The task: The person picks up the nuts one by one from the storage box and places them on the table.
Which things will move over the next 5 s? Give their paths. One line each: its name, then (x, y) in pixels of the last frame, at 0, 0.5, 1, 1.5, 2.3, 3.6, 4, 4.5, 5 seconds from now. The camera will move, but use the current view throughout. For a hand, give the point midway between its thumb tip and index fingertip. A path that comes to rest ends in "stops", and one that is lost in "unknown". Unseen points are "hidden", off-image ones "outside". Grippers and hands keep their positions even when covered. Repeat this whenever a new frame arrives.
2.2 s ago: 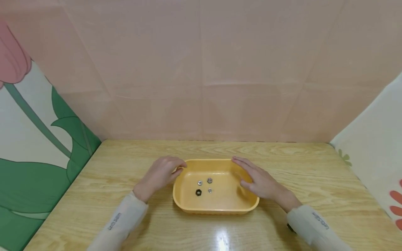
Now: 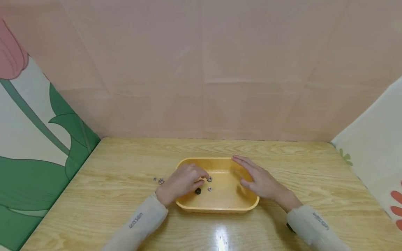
small silver nut: (210, 189) (210, 189) hidden hidden (211, 184) (205, 179) (198, 176) (193, 170) (188, 167)
left hand: (214, 182) (218, 186) (219, 190) (220, 191) (219, 187) (216, 182) (208, 177) (203, 172) (197, 169)

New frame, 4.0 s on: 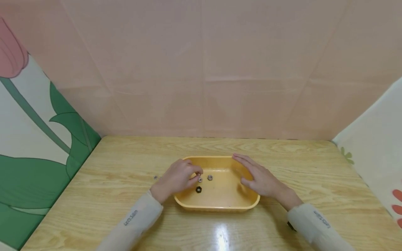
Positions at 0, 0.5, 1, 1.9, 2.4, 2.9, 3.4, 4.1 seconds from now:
small silver nut: (199, 174) (193, 169) (188, 165) (177, 164) (170, 164) (168, 166) (168, 169) (168, 173)
left hand: (208, 176) (203, 170) (197, 167) (186, 165) (179, 165) (177, 167) (176, 169) (176, 173)

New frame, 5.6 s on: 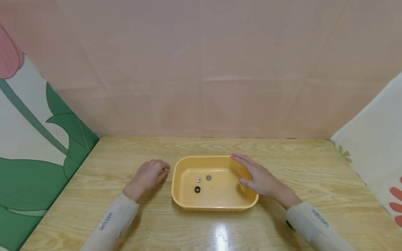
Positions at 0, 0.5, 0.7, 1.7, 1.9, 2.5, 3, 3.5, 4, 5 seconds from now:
left hand: (176, 172) (182, 168) (183, 165) (192, 166) (194, 166) (200, 170) (204, 172) (208, 173) (209, 176) (206, 183)

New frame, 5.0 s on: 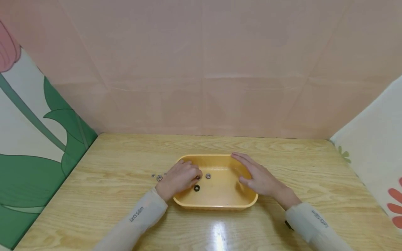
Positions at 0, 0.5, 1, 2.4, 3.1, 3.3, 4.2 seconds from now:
medium silver nut: (198, 177) (199, 176) (199, 174) (193, 167) (180, 158) (178, 158) (164, 164)
left hand: (206, 181) (206, 179) (208, 177) (202, 168) (190, 160) (187, 159) (173, 165)

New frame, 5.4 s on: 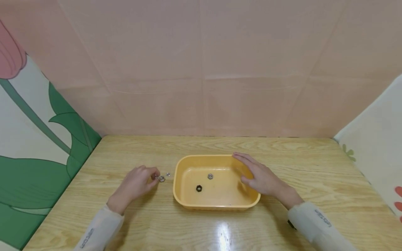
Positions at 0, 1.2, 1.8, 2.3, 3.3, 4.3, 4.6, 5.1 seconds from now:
medium silver nut: (156, 177) (154, 185) stops
left hand: (165, 180) (163, 187) (162, 181) (167, 173) (183, 166) (201, 167) (206, 167) (211, 170)

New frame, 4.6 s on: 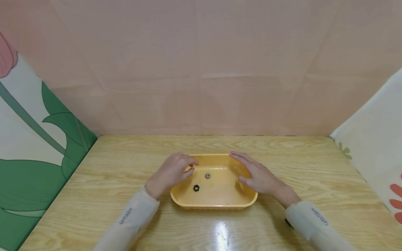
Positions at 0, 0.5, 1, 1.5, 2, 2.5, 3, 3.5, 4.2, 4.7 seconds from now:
large silver nut: (207, 176) (207, 176) (207, 176) (207, 176) (207, 176) (207, 175) (207, 175) (207, 172) (198, 167) (186, 160)
left hand: (203, 167) (209, 169) (213, 171) (216, 174) (217, 175) (217, 178) (216, 178) (217, 176) (208, 169) (195, 163)

